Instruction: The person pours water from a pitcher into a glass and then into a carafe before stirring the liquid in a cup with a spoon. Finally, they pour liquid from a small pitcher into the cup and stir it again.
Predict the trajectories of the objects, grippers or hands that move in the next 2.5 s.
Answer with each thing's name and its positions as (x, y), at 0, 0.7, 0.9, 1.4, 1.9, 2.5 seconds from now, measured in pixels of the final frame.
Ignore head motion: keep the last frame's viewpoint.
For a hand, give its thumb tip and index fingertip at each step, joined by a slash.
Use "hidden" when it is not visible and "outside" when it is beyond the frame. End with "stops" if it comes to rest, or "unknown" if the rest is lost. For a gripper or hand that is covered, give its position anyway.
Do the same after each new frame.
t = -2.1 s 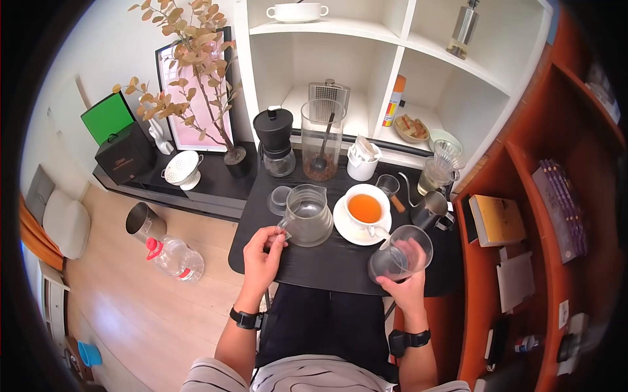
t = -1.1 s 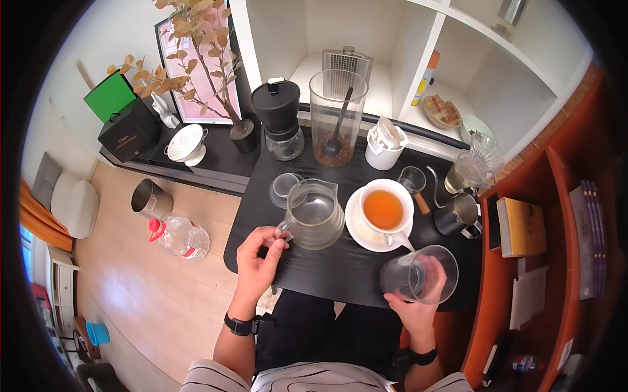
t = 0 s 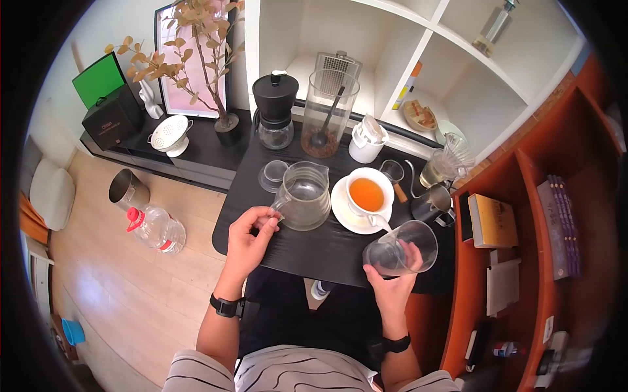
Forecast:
tall clear drinking glass: (400, 250) (401, 251) (400, 252) (398, 252) (428, 238) (406, 185)
right hand: (363, 266)/(409, 241) (362, 265)/(411, 241) (363, 265)/(410, 242) (366, 271)/(407, 243) (395, 270)/(435, 224) (393, 232)/(416, 172)

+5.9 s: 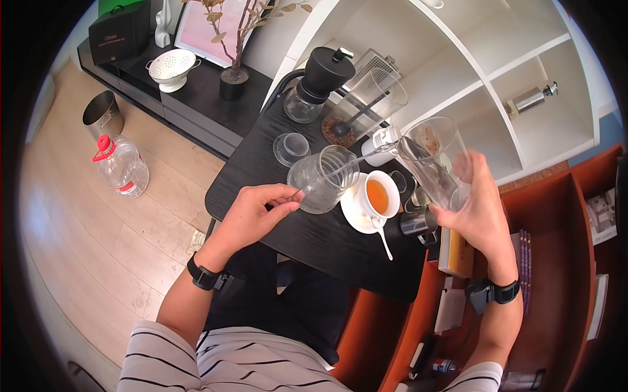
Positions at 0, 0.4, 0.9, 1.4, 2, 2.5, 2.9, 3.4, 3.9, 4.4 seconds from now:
tall clear drinking glass: (436, 163) (435, 164) (435, 163) (431, 166) (412, 166) (408, 168) (415, 165) (427, 163) (434, 158) (440, 154)
left hand: (293, 206)/(300, 195) (293, 206)/(300, 194) (293, 205)/(299, 194) (296, 206)/(300, 195) (290, 153)/(291, 163) (301, 115)/(300, 127) (295, 112)/(294, 126) (298, 116)/(296, 129) stops
right hand: (437, 205)/(463, 151) (437, 206)/(462, 153) (436, 206)/(460, 152) (431, 205)/(452, 152) (417, 205)/(437, 155) (414, 209)/(433, 158) (424, 208)/(443, 155) (433, 205)/(454, 152) (439, 204)/(461, 150) (448, 197)/(470, 143)

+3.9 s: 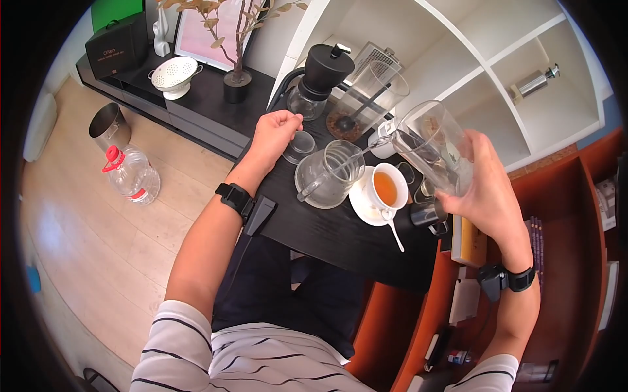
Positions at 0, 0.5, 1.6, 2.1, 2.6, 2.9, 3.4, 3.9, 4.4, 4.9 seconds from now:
tall clear drinking glass: (437, 147) (443, 143) (439, 142) (441, 142) (431, 141) (418, 140) (396, 143) (392, 149) (417, 180) (440, 254)
right hand: (445, 193)/(463, 137) (453, 186)/(472, 129) (453, 182)/(467, 128) (458, 181)/(471, 127) (453, 177)/(461, 123) (447, 174)/(447, 119) (431, 172)/(425, 121) (421, 179)/(422, 132) (404, 214)/(436, 175) (413, 263)/(445, 251)

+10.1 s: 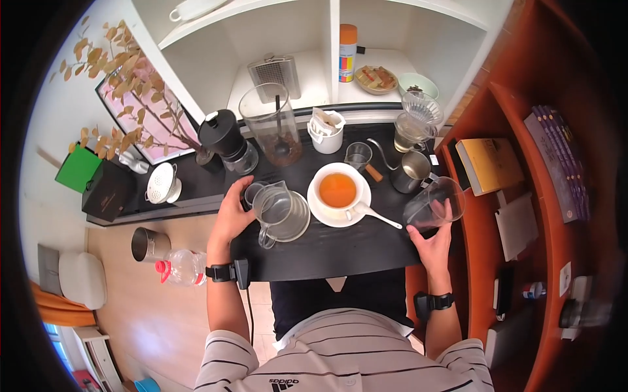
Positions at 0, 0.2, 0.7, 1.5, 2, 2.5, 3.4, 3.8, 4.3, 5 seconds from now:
tall clear drinking glass: (434, 205) (433, 206) (431, 205) (428, 151) (366, 97) (363, 109) (368, 118) stops
round clear carafe lid: (255, 194) (255, 194) (255, 194) (255, 194) (255, 194) (255, 194) (255, 194) (255, 191) (251, 185) (242, 191)
left hand: (262, 209)/(251, 176) (263, 207)/(256, 178) (262, 208)/(255, 179) (261, 206)/(251, 178) (261, 207)/(250, 178) (260, 207)/(250, 179) (261, 205)/(250, 176) (264, 203)/(253, 180) (259, 194)/(246, 176) (253, 194)/(238, 178)
right hand: (409, 229)/(447, 198) (409, 230)/(450, 199) (422, 218)/(452, 167) (431, 161)/(450, 91) (350, 95)/(362, 53) (348, 115)/(359, 80) (392, 181)/(395, 182) (409, 199)/(410, 205) (406, 202)/(410, 204) unknown

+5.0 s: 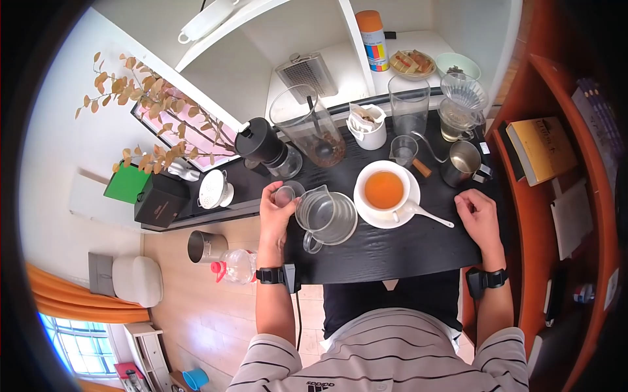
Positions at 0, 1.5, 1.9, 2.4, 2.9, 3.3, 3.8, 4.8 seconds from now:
glass carafe with handle: (327, 217) (327, 217) (327, 217) (327, 215) (320, 200) (317, 188) stops
round clear carafe lid: (287, 195) (310, 200) (316, 206) (318, 207) (311, 192) (307, 179) stops
left hand: (298, 198)/(282, 183) (314, 222)/(318, 211) (330, 231)/(326, 217) (338, 224)/(296, 181) (327, 207)/(290, 165) (322, 197)/(289, 149) (327, 200)/(289, 148) (323, 191)/(288, 143)

